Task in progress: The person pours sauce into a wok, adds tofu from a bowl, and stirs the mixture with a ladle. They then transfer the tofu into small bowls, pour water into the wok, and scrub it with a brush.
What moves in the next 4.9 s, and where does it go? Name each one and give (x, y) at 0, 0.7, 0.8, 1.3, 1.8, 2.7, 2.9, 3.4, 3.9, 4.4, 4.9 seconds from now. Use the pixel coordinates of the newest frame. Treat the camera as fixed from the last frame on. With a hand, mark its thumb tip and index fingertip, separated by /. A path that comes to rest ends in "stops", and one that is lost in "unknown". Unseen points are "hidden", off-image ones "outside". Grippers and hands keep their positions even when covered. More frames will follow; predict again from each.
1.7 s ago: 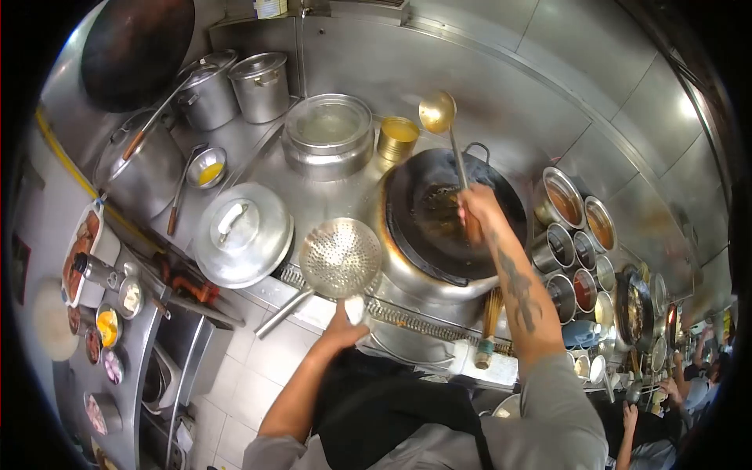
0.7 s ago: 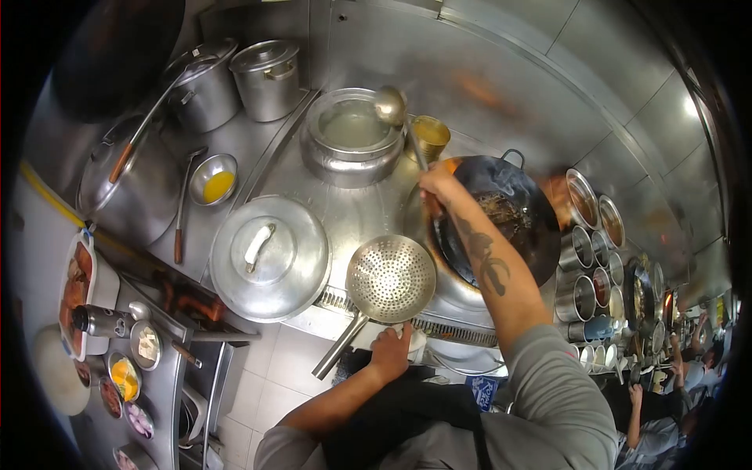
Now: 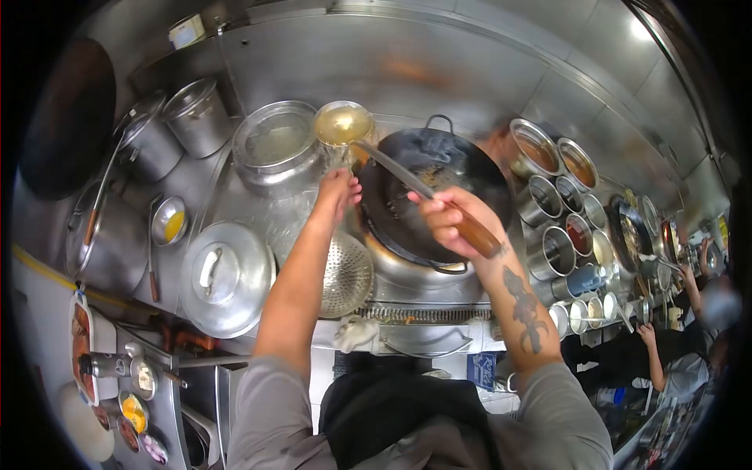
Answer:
long steel ladle with wooden handle: (399, 174) (489, 143) (464, 132) (306, 163) (349, 158) (501, 227) (470, 237) (406, 239) (394, 230) (382, 235) (385, 228)
bamboo wok brush: (503, 293) (503, 293) (503, 293) (503, 293) (503, 293) (503, 293) (503, 293) (500, 288) (523, 210) (451, 206) (458, 212)
left hand: (351, 175)/(350, 172) (401, 138)/(406, 144) (377, 144)/(381, 152) (301, 245)/(300, 249) (325, 193)/(327, 198) (445, 190)/(447, 193) (472, 222)/(472, 232) (364, 253)/(363, 260) (343, 254)/(341, 247) (334, 265)/(333, 257) (331, 249)/(335, 240)
right hand: (442, 196)/(419, 195) (524, 235)/(516, 208) (491, 211)/(483, 185) (304, 172)/(304, 177) (377, 172)/(357, 174) (505, 290)/(502, 274) (468, 279)/(464, 270) (494, 317)/(499, 313) (533, 252)/(528, 240) (471, 227)/(473, 219) (473, 232)/(477, 225)

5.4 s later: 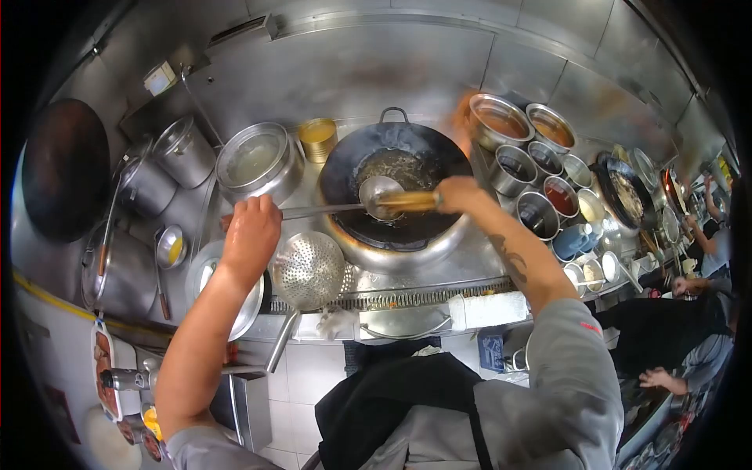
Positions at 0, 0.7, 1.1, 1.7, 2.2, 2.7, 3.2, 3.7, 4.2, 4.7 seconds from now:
long steel ladle with wooden handle: (320, 210) (372, 207) (485, 231) (490, 273) stops
bamboo wok brush: (414, 202) (505, 169) (572, 193) (555, 192) (362, 191) (352, 163) (355, 162) (362, 180) (395, 170) (382, 159)
left hand: (269, 228)/(269, 220) (339, 302)/(334, 295) (456, 303)/(451, 289) (490, 313)/(490, 305) (423, 259)/(423, 248) (417, 269)/(418, 247) (331, 372)/(330, 362) (362, 314)/(359, 300) (420, 251)/(417, 252) (414, 251)/(410, 253)
right hand: (437, 206)/(440, 200) (512, 196)/(516, 185) (559, 235)/(570, 221) (541, 236)/(550, 220) (399, 206)/(404, 200) (383, 186)/(393, 182) (388, 180)/(398, 175) (396, 198)/(407, 195) (426, 188)/(433, 186) (408, 179)/(418, 175)

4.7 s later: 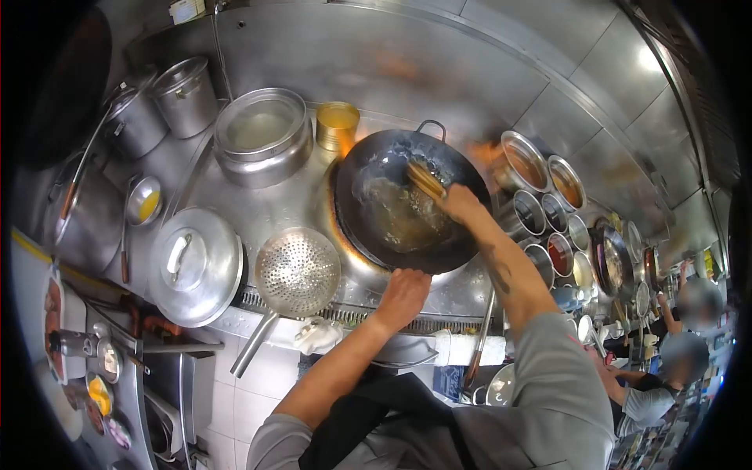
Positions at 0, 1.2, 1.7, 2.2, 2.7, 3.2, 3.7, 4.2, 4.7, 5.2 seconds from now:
bamboo wok brush: (430, 184) (415, 171) (411, 200) (417, 209) (425, 215) (433, 210) (385, 214) (441, 240) (427, 176) (484, 242)
white cloth: (317, 336) (317, 336) (317, 336) (317, 336) (317, 336) (324, 331) (302, 363) (291, 358) (305, 367) (389, 308)
left hand: (430, 288)/(425, 289) (426, 286)/(421, 288) (420, 314)/(420, 291) (347, 352)/(343, 343) (322, 352)/(309, 331) (315, 341)/(310, 319) (310, 375)/(308, 352) (276, 347)/(305, 343) (274, 354)/(309, 348) (370, 285)/(396, 292)
right hand: (433, 204)/(444, 203) (423, 193)/(432, 198) (423, 223)/(435, 216) (428, 209)/(439, 205) (433, 227)/(442, 222) (448, 227)/(457, 221) (407, 233)/(417, 227) (461, 250)/(468, 245) (433, 201)/(438, 197) (499, 259)/(505, 254)

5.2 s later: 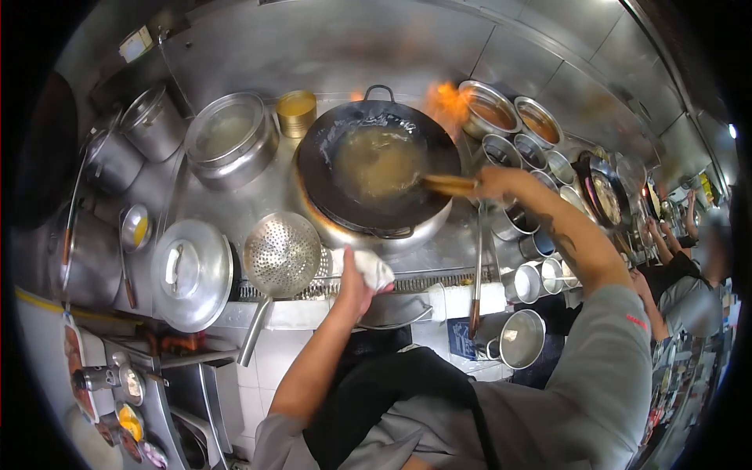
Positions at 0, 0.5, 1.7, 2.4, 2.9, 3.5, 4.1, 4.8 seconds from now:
bamboo wok brush: (452, 186) (458, 283) (456, 143) (488, 197) (615, 26) (421, 75) (411, 157) (359, 155)
black two-handled wok: (378, 166) (380, 165) (417, 166) (383, 170) (383, 165) stops
white cloth: (371, 269) (377, 234) (422, 225) (333, 228) (390, 239) stops
left hand: (345, 248)/(375, 252) (390, 224)/(390, 225) (444, 240)/(421, 219) (356, 232)/(331, 221) (399, 230)/(401, 233) (396, 226)/(389, 231) (393, 227)/(392, 231) (394, 225)/(396, 229)
right hand: (470, 199)/(477, 195) (466, 286)/(455, 293) (457, 158)/(447, 166) (494, 232)/(498, 212) (609, 40)/(606, 38) (429, 78)/(424, 86) (421, 169)/(426, 164) (384, 167)/(390, 167)

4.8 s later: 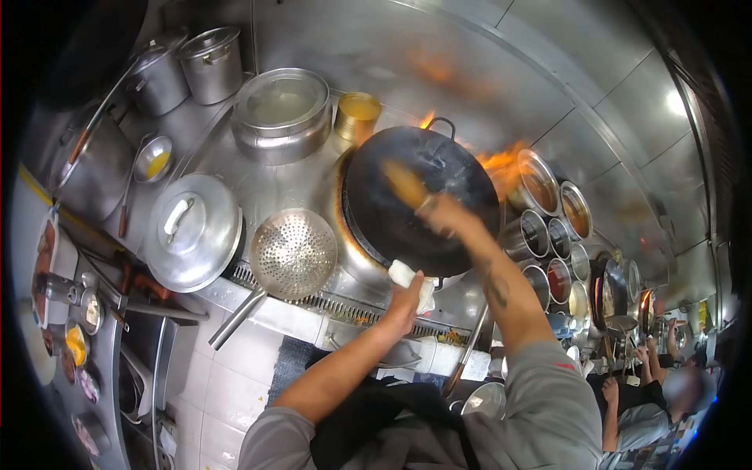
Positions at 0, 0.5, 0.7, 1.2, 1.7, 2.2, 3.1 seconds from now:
bamboo wok brush: (410, 188) (398, 197) (482, 171) (504, 168) (472, 165) (478, 166) (501, 171)
white cloth: (411, 284) (411, 284) (412, 284) (412, 286) (402, 293) (327, 332) (311, 332)
left hand: (420, 273)/(419, 276) (419, 273)/(422, 278) (418, 274)/(419, 277) (423, 279)/(420, 279) (412, 286)/(415, 290) (334, 330)/(335, 325) (320, 339)/(311, 317)
right hand: (431, 210)/(435, 212) (423, 224)/(429, 216) (474, 196)/(484, 195) (494, 199)/(500, 199) (454, 194)/(462, 196) (471, 192)/(478, 197) (485, 192)/(497, 189)

